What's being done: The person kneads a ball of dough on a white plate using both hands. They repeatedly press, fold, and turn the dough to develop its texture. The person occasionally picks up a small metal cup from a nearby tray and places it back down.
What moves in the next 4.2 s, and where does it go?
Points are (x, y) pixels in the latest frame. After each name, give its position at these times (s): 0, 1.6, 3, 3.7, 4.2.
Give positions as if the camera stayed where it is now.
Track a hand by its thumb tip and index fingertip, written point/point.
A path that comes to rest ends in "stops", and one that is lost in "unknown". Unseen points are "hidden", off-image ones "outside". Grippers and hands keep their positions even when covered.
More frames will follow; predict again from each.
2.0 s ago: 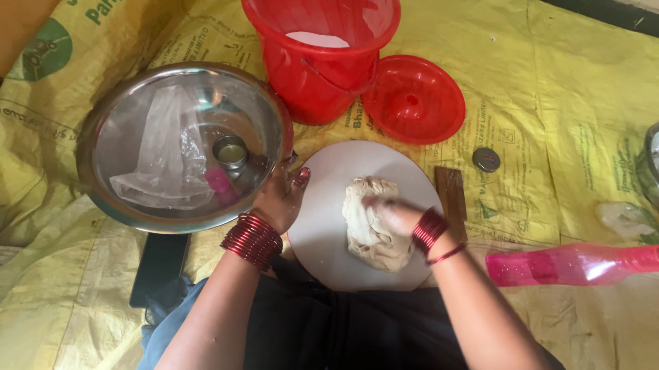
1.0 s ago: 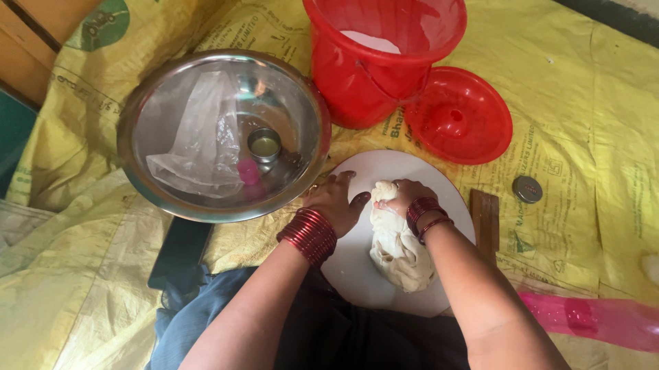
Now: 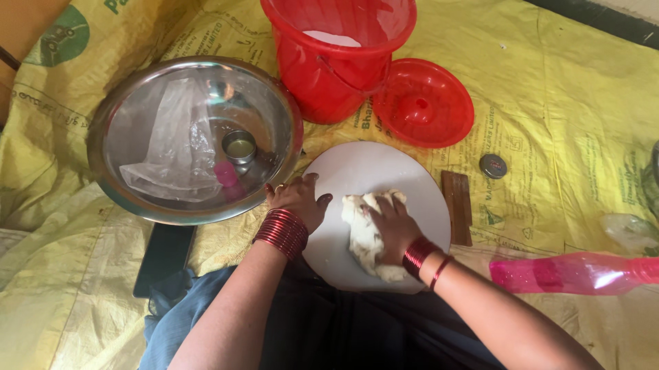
ball of pale dough: (375, 233) (378, 216) (380, 237) (526, 142) (378, 215)
left hand: (330, 197)/(313, 174) (328, 200)/(313, 184) (332, 201)/(318, 185) (329, 202)/(315, 188) (345, 200)/(329, 185)
right hand: (379, 263)/(369, 207) (389, 246)/(386, 229) (387, 229)/(394, 214) (448, 197)/(460, 174) (402, 190)/(403, 188)

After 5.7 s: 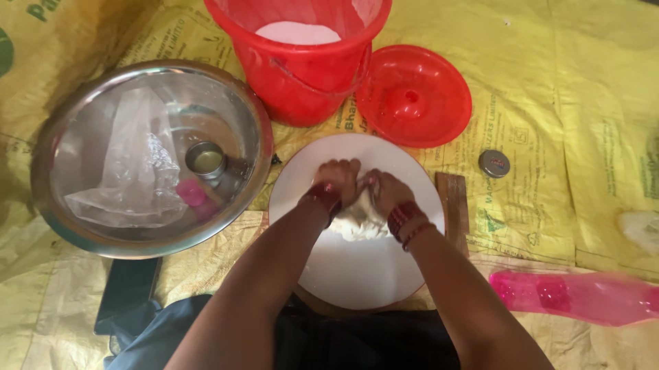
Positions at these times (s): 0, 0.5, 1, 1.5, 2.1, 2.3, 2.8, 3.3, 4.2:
ball of pale dough: (359, 211) (349, 244) (360, 204) (355, 223) (355, 265) (349, 267) (349, 255) (354, 218) (350, 263)
left hand: (370, 179)/(353, 169) (341, 279)/(357, 219) (358, 190)/(340, 177) (344, 225)/(338, 193) (338, 288)/(334, 222) (334, 304)/(344, 217) (341, 268)/(347, 224) (334, 191)/(333, 181) (339, 281)/(339, 226)
right hand: (370, 180)/(370, 180) (349, 280)/(367, 218) (365, 188)/(372, 182) (365, 225)/(371, 198) (366, 280)/(381, 231) (357, 293)/(365, 218) (357, 270)/(362, 229) (364, 197)/(365, 193) (351, 284)/(365, 237)

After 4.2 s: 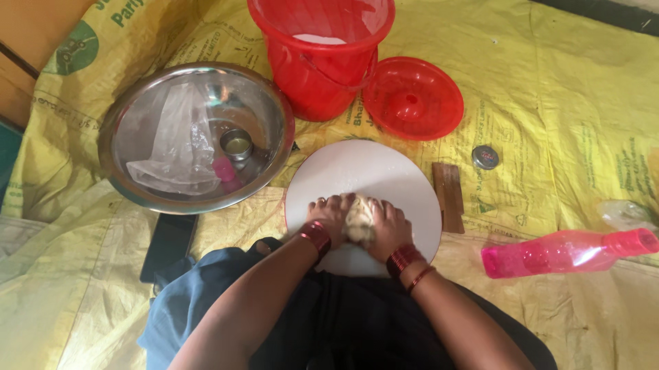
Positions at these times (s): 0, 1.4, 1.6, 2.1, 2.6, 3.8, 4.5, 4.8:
ball of pale dough: (359, 219) (370, 182) (363, 206) (362, 216) (367, 193) (367, 205) (361, 223) (359, 231)
left hand: (349, 238)/(349, 192) (343, 225)/(353, 191) (342, 217)/(338, 203) (358, 246)/(359, 192) (352, 197)/(368, 173) (344, 239)/(354, 201) (342, 259)/(361, 193) (345, 252)/(367, 210)
right hand: (359, 241)/(372, 200) (386, 225)/(381, 198) (395, 200)/(390, 198) (357, 243)/(372, 194) (373, 207)/(376, 176) (370, 239)/(371, 199) (359, 253)/(371, 198) (360, 257)/(370, 210)

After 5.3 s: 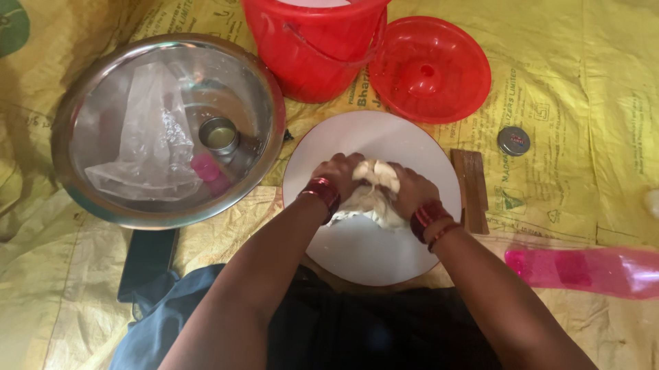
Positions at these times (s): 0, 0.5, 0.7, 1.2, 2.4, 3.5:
ball of pale dough: (371, 193) (370, 188) (370, 207) (370, 223) (367, 212) (371, 205)
left hand: (369, 185)/(361, 161) (370, 169)/(356, 154) (365, 193)/(358, 171) (351, 244)/(360, 201) (352, 247)/(358, 226) (364, 213)/(355, 173)
right hand: (381, 189)/(387, 165) (378, 170)/(391, 157) (379, 195)/(385, 177) (377, 244)/(387, 210) (397, 245)/(395, 225) (375, 212)/(388, 179)

